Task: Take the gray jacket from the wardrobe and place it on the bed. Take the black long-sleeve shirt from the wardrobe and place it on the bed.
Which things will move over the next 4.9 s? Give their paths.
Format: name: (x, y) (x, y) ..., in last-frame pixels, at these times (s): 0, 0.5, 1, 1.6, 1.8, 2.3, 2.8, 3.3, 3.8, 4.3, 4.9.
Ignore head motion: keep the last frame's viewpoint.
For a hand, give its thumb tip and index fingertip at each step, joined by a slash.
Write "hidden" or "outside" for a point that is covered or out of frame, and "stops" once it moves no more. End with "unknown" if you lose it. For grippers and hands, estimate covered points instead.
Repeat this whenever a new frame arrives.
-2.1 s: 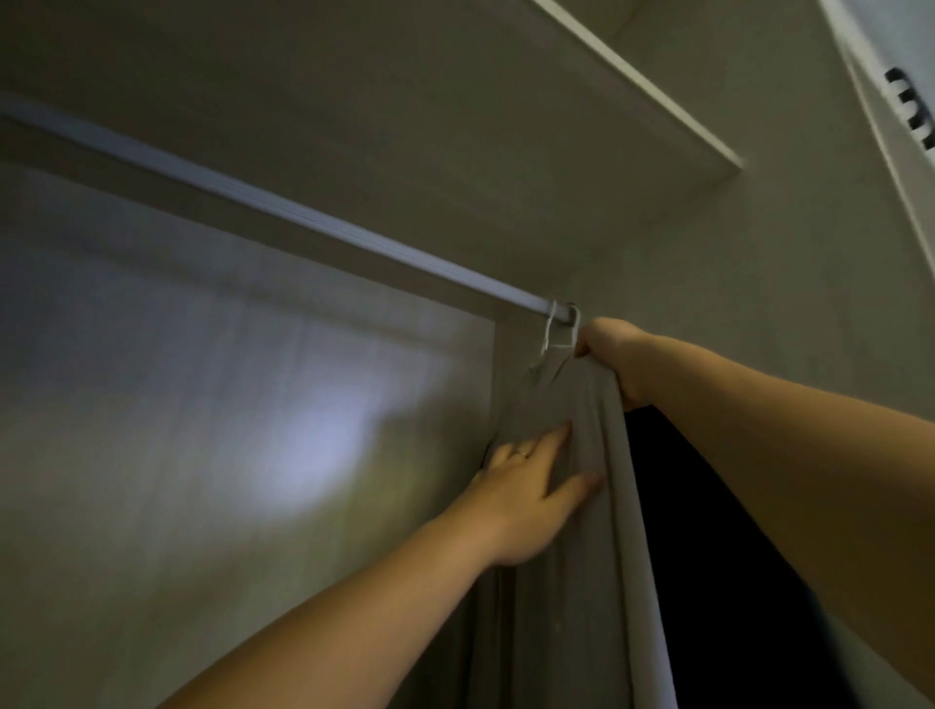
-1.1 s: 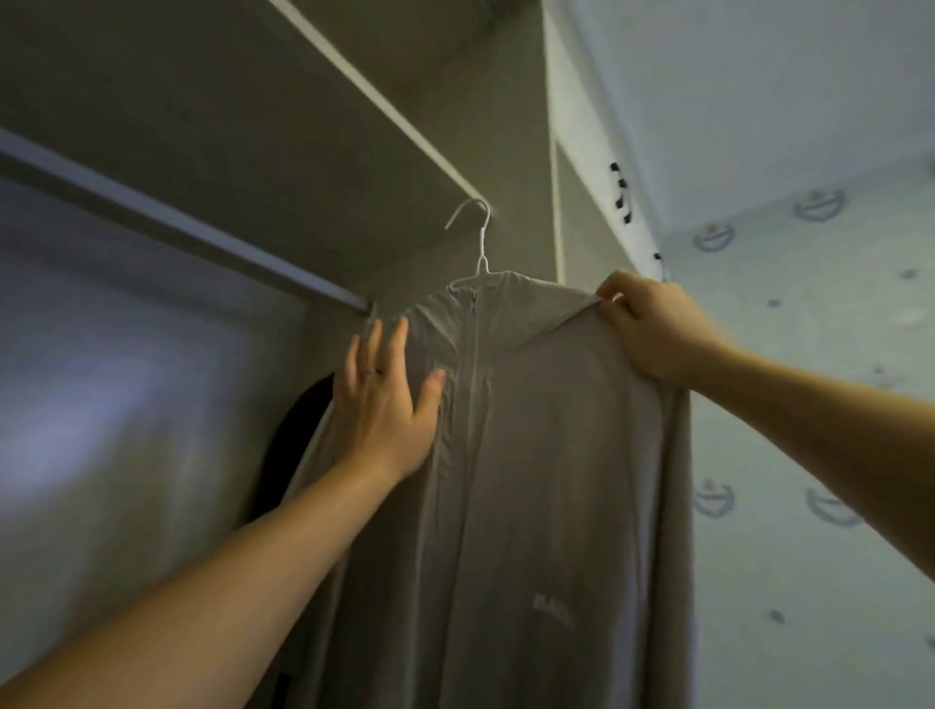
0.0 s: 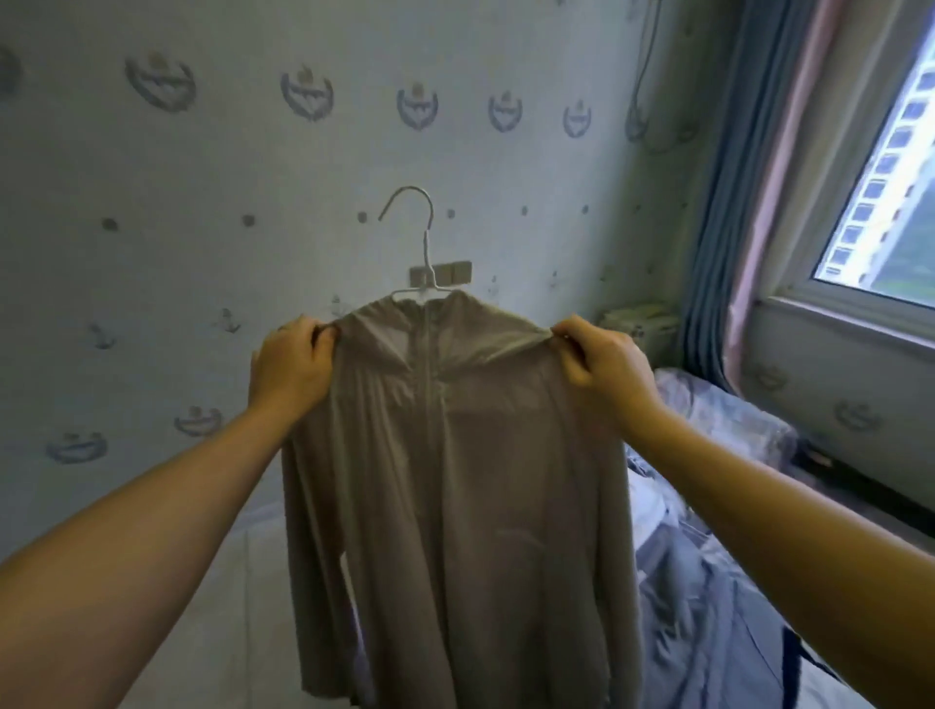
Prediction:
gray zip jacket on a hanger: (460, 504) (460, 407) (556, 358) (597, 414) (590, 442) (592, 475) (592, 475) (592, 475) (592, 475) hidden hidden
left hand: (327, 327)/(321, 347) (427, 298)/(421, 306) (545, 266)/(540, 274) (598, 343)/(595, 347) (600, 376)/(598, 379) (607, 424)/(609, 413) (615, 411)/(624, 404) (661, 435)/(687, 433) (776, 665)/(852, 683) unknown
right hand: (558, 343)/(549, 338) (560, 357)/(553, 358) (650, 326)/(647, 327) (686, 395)/(682, 396) (683, 425)/(680, 425) (643, 449)/(663, 449) (638, 423)/(663, 432) (675, 449)/(713, 460) outside unknown

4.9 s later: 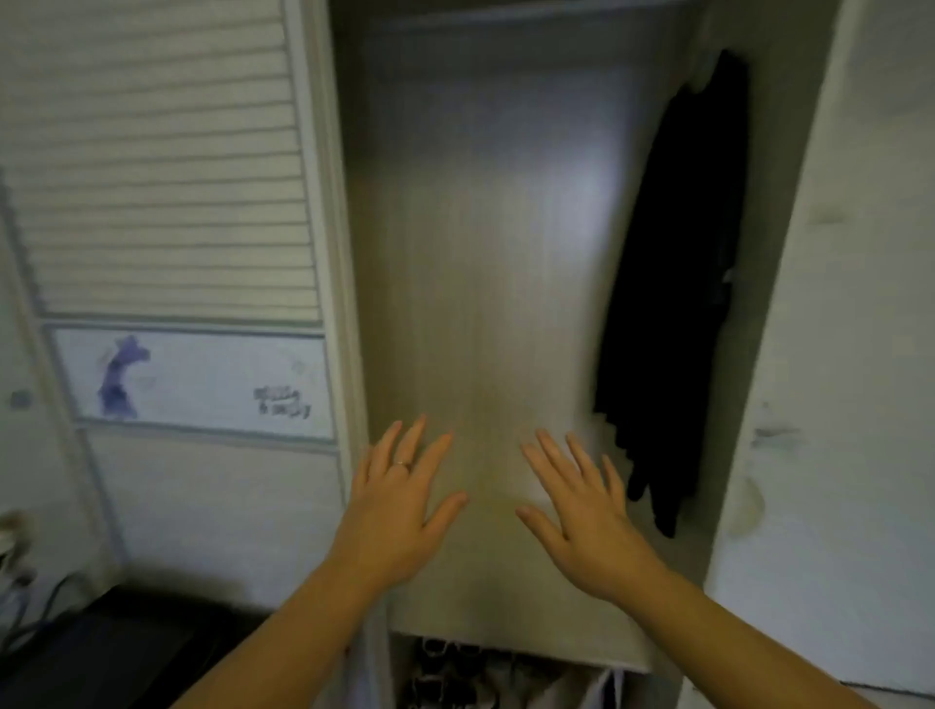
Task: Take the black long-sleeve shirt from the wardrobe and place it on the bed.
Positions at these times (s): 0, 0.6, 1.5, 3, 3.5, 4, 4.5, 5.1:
black long-sleeve shirt on a hanger: (665, 292) (665, 292) (708, 217) (738, 190) outside hidden hidden hidden
left hand: (465, 491)/(449, 432) (619, 216)/(608, 174) (708, 130)/(711, 110) (686, 76)/(681, 43) outside unknown
right hand: (524, 504)/(528, 437) (658, 170)/(666, 110) (683, 94)/(708, 72) outside unknown

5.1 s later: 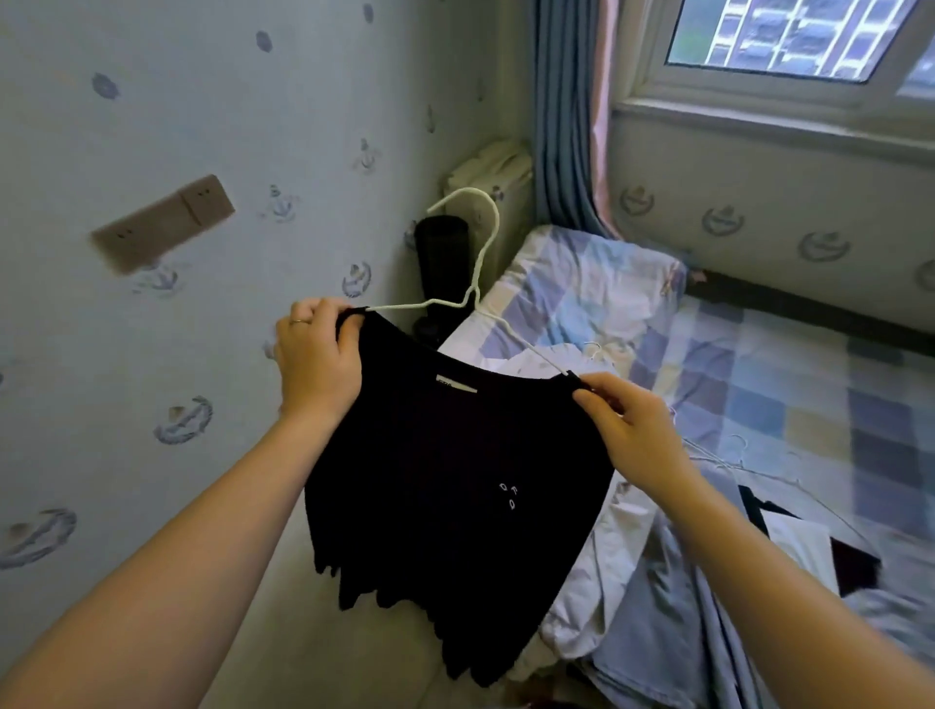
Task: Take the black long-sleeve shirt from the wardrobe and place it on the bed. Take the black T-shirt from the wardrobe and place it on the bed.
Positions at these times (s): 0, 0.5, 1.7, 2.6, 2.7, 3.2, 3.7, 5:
black long-sleeve shirt on a hanger: (453, 497) (520, 377) (515, 441) stops
left hand: (352, 318)/(350, 316) (484, 240)/(484, 242) (506, 376)/(508, 357) (747, 612)/(768, 561) outside/(865, 663) unknown
right hand: (577, 392)/(565, 385) (641, 298)/(632, 291) (566, 395)/(587, 389) (811, 677)/(882, 676) outside unknown

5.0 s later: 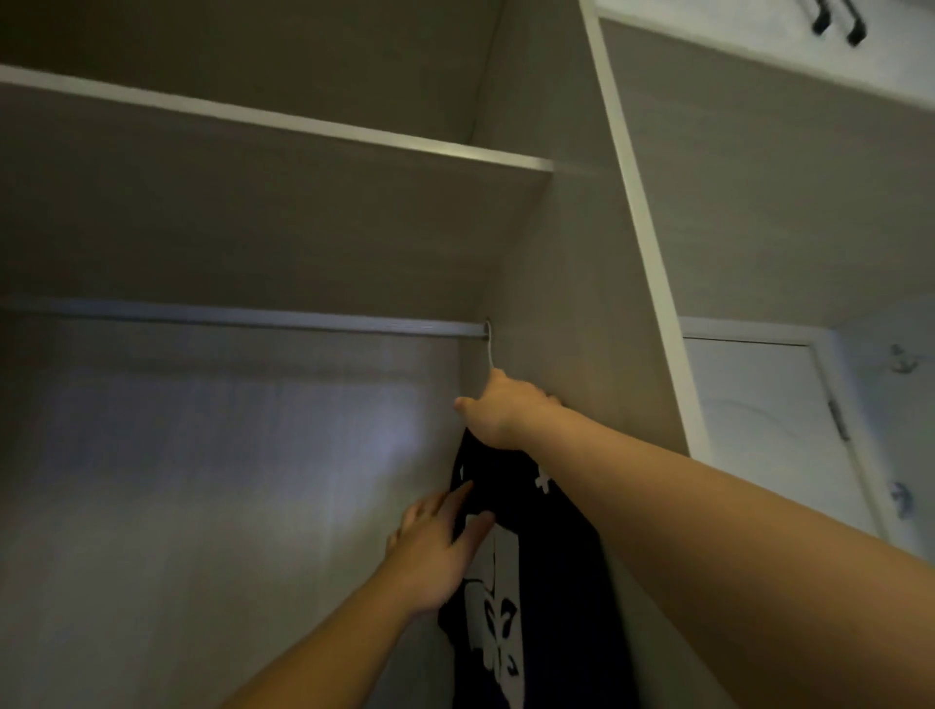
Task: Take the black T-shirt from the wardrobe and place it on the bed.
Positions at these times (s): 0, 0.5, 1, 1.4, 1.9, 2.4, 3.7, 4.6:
black leaf-print T-shirt on a hanger: (533, 585) (519, 560) (488, 545) (500, 544) (696, 673) hidden hidden hidden
left hand: (486, 507)/(469, 473) (516, 480)/(507, 441) (477, 484)/(476, 443) (444, 465)/(434, 428) (527, 467)/(494, 397) unknown
right hand: (457, 398)/(493, 378) (488, 407)/(497, 397) (470, 368)/(476, 379) (493, 364)/(505, 384) (696, 338)/(731, 323) unknown

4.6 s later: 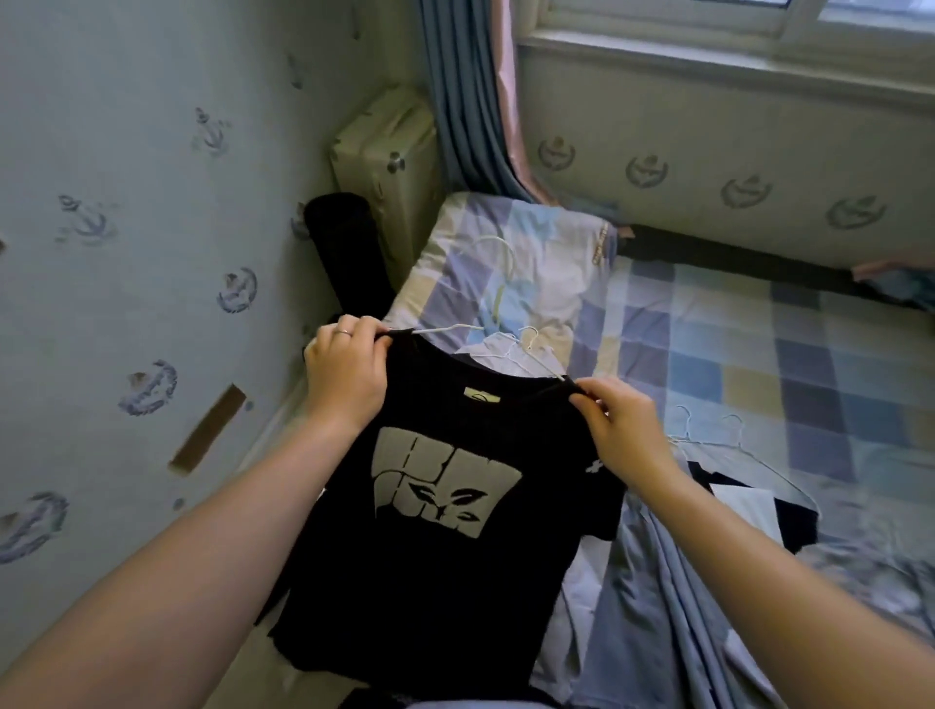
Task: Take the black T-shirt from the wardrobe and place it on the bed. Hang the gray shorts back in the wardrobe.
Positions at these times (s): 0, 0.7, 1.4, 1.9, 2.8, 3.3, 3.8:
black leaf-print T-shirt on a hanger: (438, 519) (444, 522) (631, 499) stops
left hand: (380, 338)/(379, 336) (434, 394)/(435, 375) (477, 443)/(481, 403) (755, 695)/(752, 612) outside outside (865, 586)/(840, 553)
right hand: (577, 397)/(568, 391) (526, 419)/(533, 407) (532, 477)/(562, 462) outside outside outside outside

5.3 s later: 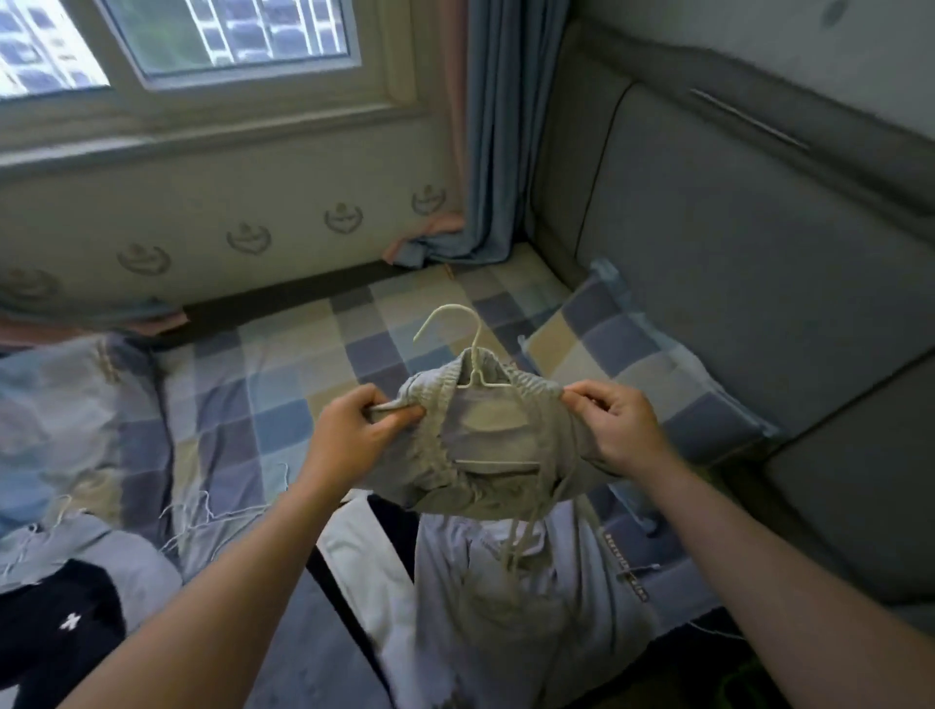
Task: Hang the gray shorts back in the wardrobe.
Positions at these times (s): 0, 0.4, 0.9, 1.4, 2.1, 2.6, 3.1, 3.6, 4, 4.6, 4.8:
gray drawstring shorts on a hanger: (485, 453) (483, 541) outside hidden hidden hidden hidden hidden hidden hidden hidden
left hand: (417, 408)/(389, 423) (456, 403)/(424, 406) outside unknown
right hand: (565, 395)/(555, 400) (625, 505)/(614, 503) outside unknown

